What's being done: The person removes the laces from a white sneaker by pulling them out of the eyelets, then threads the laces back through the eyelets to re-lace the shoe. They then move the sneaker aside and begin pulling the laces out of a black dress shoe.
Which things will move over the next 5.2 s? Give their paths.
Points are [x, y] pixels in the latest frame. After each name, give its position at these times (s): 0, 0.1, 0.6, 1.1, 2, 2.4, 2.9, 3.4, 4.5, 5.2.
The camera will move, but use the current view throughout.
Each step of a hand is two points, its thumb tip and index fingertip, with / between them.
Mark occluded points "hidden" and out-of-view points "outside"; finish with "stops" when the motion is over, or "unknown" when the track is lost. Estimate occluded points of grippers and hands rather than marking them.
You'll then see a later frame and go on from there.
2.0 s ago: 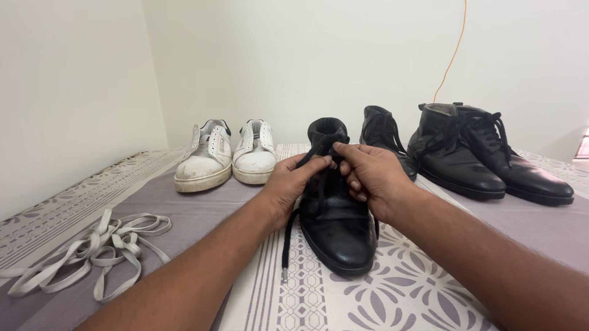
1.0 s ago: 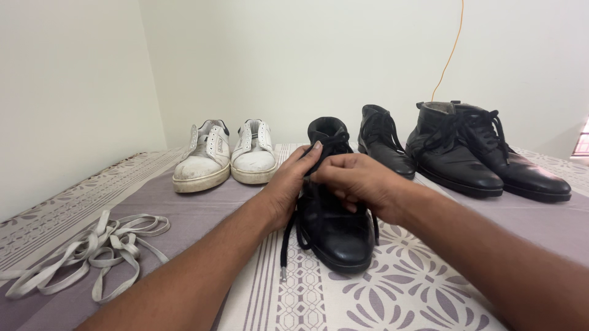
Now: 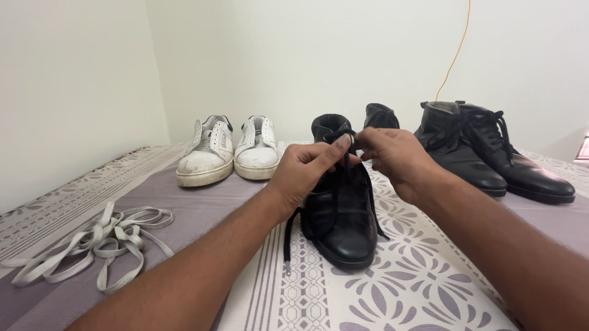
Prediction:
black shoelace: [344, 156] [346, 154] [340, 150] [337, 146] [338, 148] [337, 147] stops
left hand: [345, 141]/[352, 166] [344, 140]/[351, 164] [345, 173]/[329, 172] [295, 144]/[290, 151] [313, 145]/[309, 141] [330, 137]/[328, 132] [331, 138]/[328, 134] [321, 137]/[318, 132] [333, 137]/[332, 129] [301, 146]/[293, 142]
right hand: [357, 135]/[354, 146] [364, 132]/[362, 141] [383, 138]/[407, 119] [434, 135]/[448, 141] [371, 143]/[373, 133] [342, 135]/[343, 133] [343, 136]/[347, 135] [358, 128]/[361, 131] [341, 132]/[344, 129] [374, 137]/[379, 141]

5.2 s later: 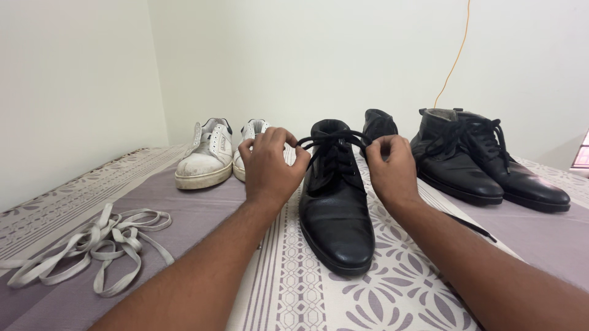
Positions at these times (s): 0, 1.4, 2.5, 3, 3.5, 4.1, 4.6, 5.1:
left hand: [300, 150]/[293, 146] [303, 150]/[295, 147] [331, 155]/[323, 150] [286, 145]/[277, 145] [240, 148]/[235, 150] [187, 156]/[168, 149] [163, 156]/[193, 151] [236, 124]/[218, 116]
right hand: [373, 143]/[377, 146] [381, 132]/[390, 139] [356, 138]/[361, 136] [389, 135]/[394, 141] [424, 148]/[426, 149] [458, 161]/[480, 162] [486, 144]/[451, 149] [339, 150]/[338, 125]

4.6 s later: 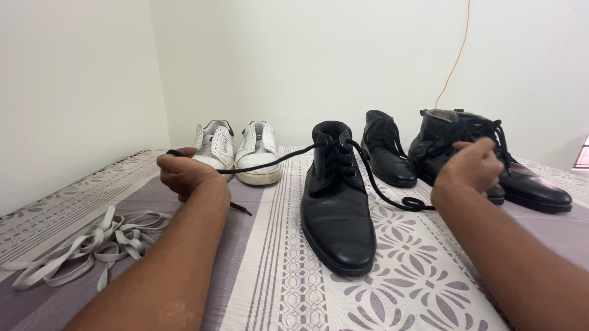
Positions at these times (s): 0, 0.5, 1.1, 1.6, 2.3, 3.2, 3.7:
left hand: [164, 158]/[195, 152] [238, 125]/[220, 118] [333, 143]/[328, 136] [334, 140]/[331, 140] [307, 137]/[303, 135] [330, 142]/[325, 136] [323, 145]/[319, 142]
right hand: [487, 145]/[452, 150] [340, 151]/[339, 126] [350, 149]/[340, 131] [370, 134]/[342, 130] [388, 125]/[340, 130] [370, 132]/[342, 124] [393, 123]/[342, 128]

